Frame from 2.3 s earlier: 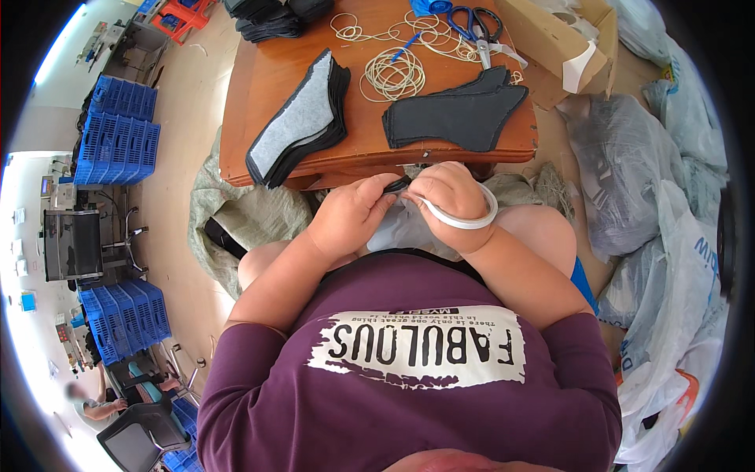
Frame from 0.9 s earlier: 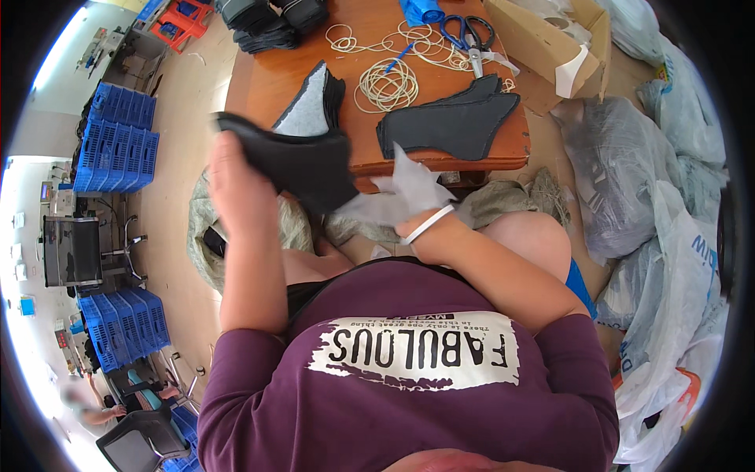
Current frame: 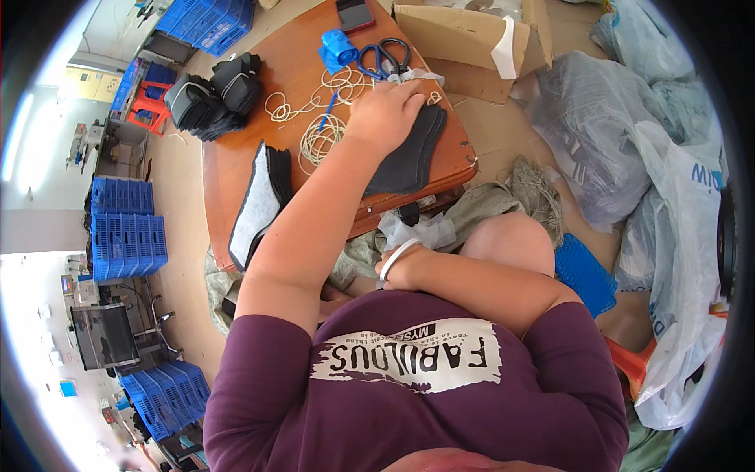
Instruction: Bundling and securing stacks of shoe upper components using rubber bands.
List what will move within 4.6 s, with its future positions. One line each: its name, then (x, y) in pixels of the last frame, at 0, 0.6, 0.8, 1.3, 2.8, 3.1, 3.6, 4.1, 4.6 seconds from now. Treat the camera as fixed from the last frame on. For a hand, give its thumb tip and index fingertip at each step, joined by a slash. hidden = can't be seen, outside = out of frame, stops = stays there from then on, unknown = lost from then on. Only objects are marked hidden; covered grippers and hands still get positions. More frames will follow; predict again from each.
small batch of black shoe uppers: (406, 156) (383, 161) stops
small batch of black shoe uppers: (254, 206) (254, 206) (254, 199) (248, 206) (337, 261) (338, 267) (332, 273) (344, 275) (333, 253)
translucent white backing sheets: (418, 231) (400, 234) (395, 235) (391, 239) hidden hidden hidden (365, 276) (353, 264)
white tape ring: (396, 260) (391, 258) (387, 261) (389, 261) (391, 238) (388, 250) (401, 257) (407, 254) (403, 274)
left hand: (418, 100)/(414, 95) (253, 195)/(237, 186) (268, 203)/(247, 191) (275, 224)/(258, 196) (350, 304)/(325, 226) (341, 258)/(344, 237) (337, 252)/(332, 228) (351, 266)/(353, 243) (336, 250)/(337, 228)
right hand: (387, 289)/(388, 275) (372, 286)/(374, 276) (370, 289)/(373, 280) (369, 289)/(373, 279) (352, 265)/(338, 249) (348, 285)/(336, 266) (358, 264)/(359, 257) (359, 254)/(362, 242) (355, 274)/(356, 268)

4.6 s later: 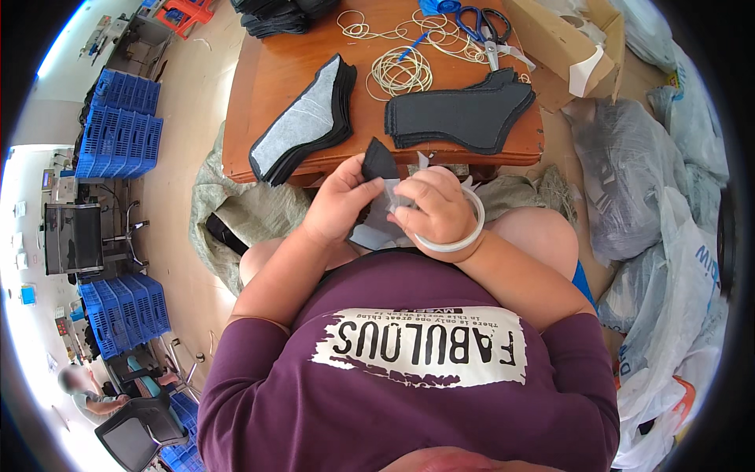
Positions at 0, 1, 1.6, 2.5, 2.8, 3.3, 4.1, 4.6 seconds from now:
small batch of black shoe uppers: (377, 189) (409, 125) (463, 115) stops
small batch of black shoe uppers: (300, 119) hidden hidden (313, 94) (318, 104) (316, 94) (384, 144) (389, 209)
translucent white backing sheets: (401, 206) (431, 194) (439, 192) (427, 193) (427, 194) (428, 193) (387, 229) hidden
white tape ring: (453, 232) (425, 221) (422, 219) (419, 220) (421, 220) (423, 219) (428, 201) (440, 207)
left hand: (381, 186)/(388, 164) (450, 74)/(462, 34) (359, 63)/(349, 43) (312, 131)/(310, 99) (316, 142)/(320, 103) (308, 137)/(328, 116) (354, 184)/(379, 165) (384, 184)/(387, 161)
right hand: (397, 219)/(406, 211) (401, 247)/(405, 234) (404, 244)/(405, 231) (395, 249)/(403, 237) (396, 249)/(403, 238) (398, 249)/(404, 236) (392, 223)/(388, 218) (394, 223)/(373, 207)

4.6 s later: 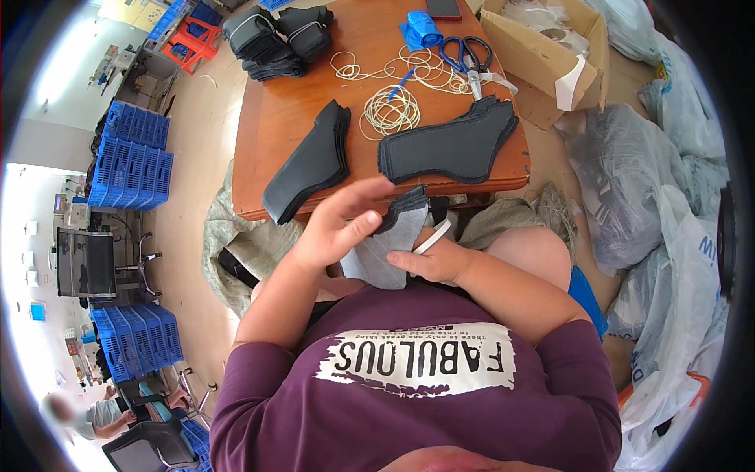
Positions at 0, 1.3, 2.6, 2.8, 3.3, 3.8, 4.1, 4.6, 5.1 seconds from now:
small batch of black shoe uppers: (387, 242) (380, 245) (391, 242) (387, 237) (208, 188) (458, 152) (456, 145) stops
translucent white backing sheets: hidden (407, 250) (407, 240) (403, 230) (436, 227) (417, 234) (397, 249) (405, 257) (405, 276)
white tape ring: (433, 237) (449, 241) (453, 242) (445, 255) (434, 247) (425, 240) (432, 231) (441, 228) (429, 239)
left hand: (378, 220)/(381, 199) (382, 238)/(390, 210) (391, 226)/(398, 213) (379, 206)/(387, 202) (152, 162)/(147, 144) (486, 109)/(483, 90) (439, 154)/(448, 137) (396, 241)/(398, 214) (414, 261)/(420, 235)
right hand: (390, 255)/(372, 241) (401, 233)/(409, 224) (409, 225)/(414, 220) (405, 240)/(405, 232) (422, 257)/(408, 248) (391, 263)/(400, 253) (391, 244)/(400, 236) (396, 233)/(403, 232) (409, 230)/(388, 218)

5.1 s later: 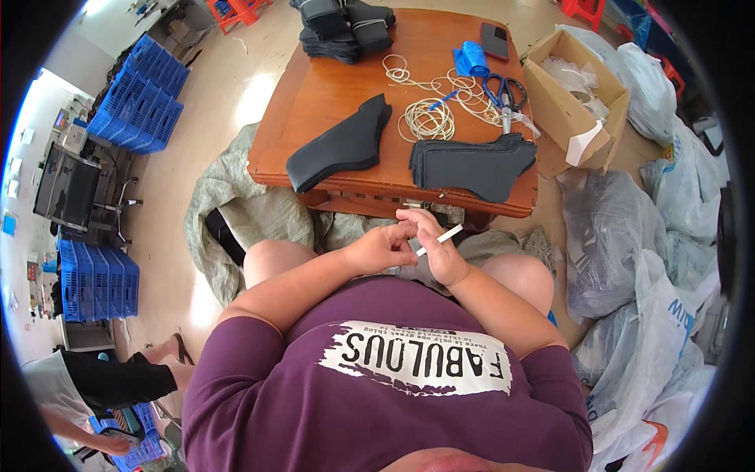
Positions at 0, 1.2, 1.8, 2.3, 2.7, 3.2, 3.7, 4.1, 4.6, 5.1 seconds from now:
stack of black shoe upper pieces: (475, 166) (475, 166) (483, 167) (521, 162) (520, 162) (519, 161) (515, 162) (517, 153) (511, 158) (464, 84)
translucent white backing sheets: (413, 267) (383, 246) (370, 240) stops
white tape ring: (439, 240) (374, 216) stops
left hand: (414, 260)/(424, 238) (386, 238)/(383, 234) (455, 154)/(448, 134) (488, 182)/(483, 161) (483, 182)/(481, 159) (488, 185)/(487, 165) (483, 186)/(481, 157) (474, 164)/(491, 136) (476, 168)/(486, 142) (465, 141)/(437, 84)
right hand: (423, 227)/(403, 213) (406, 243)/(406, 236) (547, 171)/(539, 171) (539, 160)/(528, 167) (545, 168)/(533, 167) (543, 172)/(533, 170) (537, 158)/(522, 161) (523, 145)/(507, 145) (524, 154)/(517, 151) (507, 138)/(504, 101)

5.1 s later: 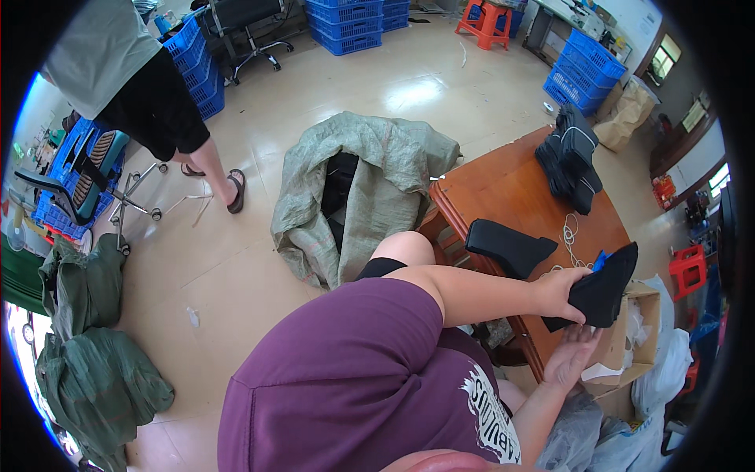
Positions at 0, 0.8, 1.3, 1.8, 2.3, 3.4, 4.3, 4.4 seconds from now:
stack of black shoe upper pieces: (598, 293) (568, 307) (563, 286) (508, 304) (507, 245) (497, 260) (518, 261) (515, 266)
left hand: (573, 328)/(593, 284) (551, 328)/(572, 292) (539, 315)/(556, 274) (490, 294)/(502, 279) (493, 214)/(484, 208) (478, 254)/(478, 255) (525, 287)/(531, 258) (524, 289)/(528, 254)
right hand: (590, 347)/(603, 323) (548, 316)/(567, 307) (554, 322)/(572, 294) (540, 300)/(536, 293) (539, 242)/(537, 259) (511, 279)/(484, 280) (501, 307)/(535, 270) (498, 310)/(531, 274)

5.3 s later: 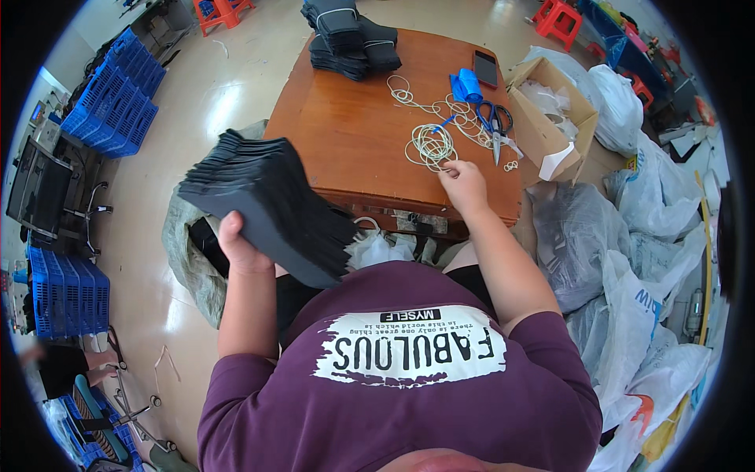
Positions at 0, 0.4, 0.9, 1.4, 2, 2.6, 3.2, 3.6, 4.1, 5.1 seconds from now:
stack of black shoe upper pieces: (271, 206) (257, 216) (259, 216) (264, 219) (269, 216) (268, 217) (270, 216) (290, 196) (306, 198) (336, 179)
beige rubber band: hidden hidden (436, 163) (438, 156) (479, 152) (470, 159) (479, 155) (467, 150) (415, 196) (412, 220)
left hand: (235, 219)/(256, 182) (202, 230)/(235, 180) (208, 229)/(241, 181) (210, 229)/(248, 181) (215, 227)/(252, 182) (216, 228)/(250, 182) (223, 226)/(254, 181) (264, 209)/(284, 170) (297, 214)/(318, 178) (364, 231)/(354, 170)
right hand: (437, 174)/(443, 168) (448, 173)/(451, 174) (437, 167)/(438, 163) (441, 153)/(439, 152) (503, 137)/(493, 134) (464, 169)/(468, 148) (475, 163)/(479, 165) (486, 143)/(484, 141) (412, 208)/(424, 199) (359, 238)/(388, 147)

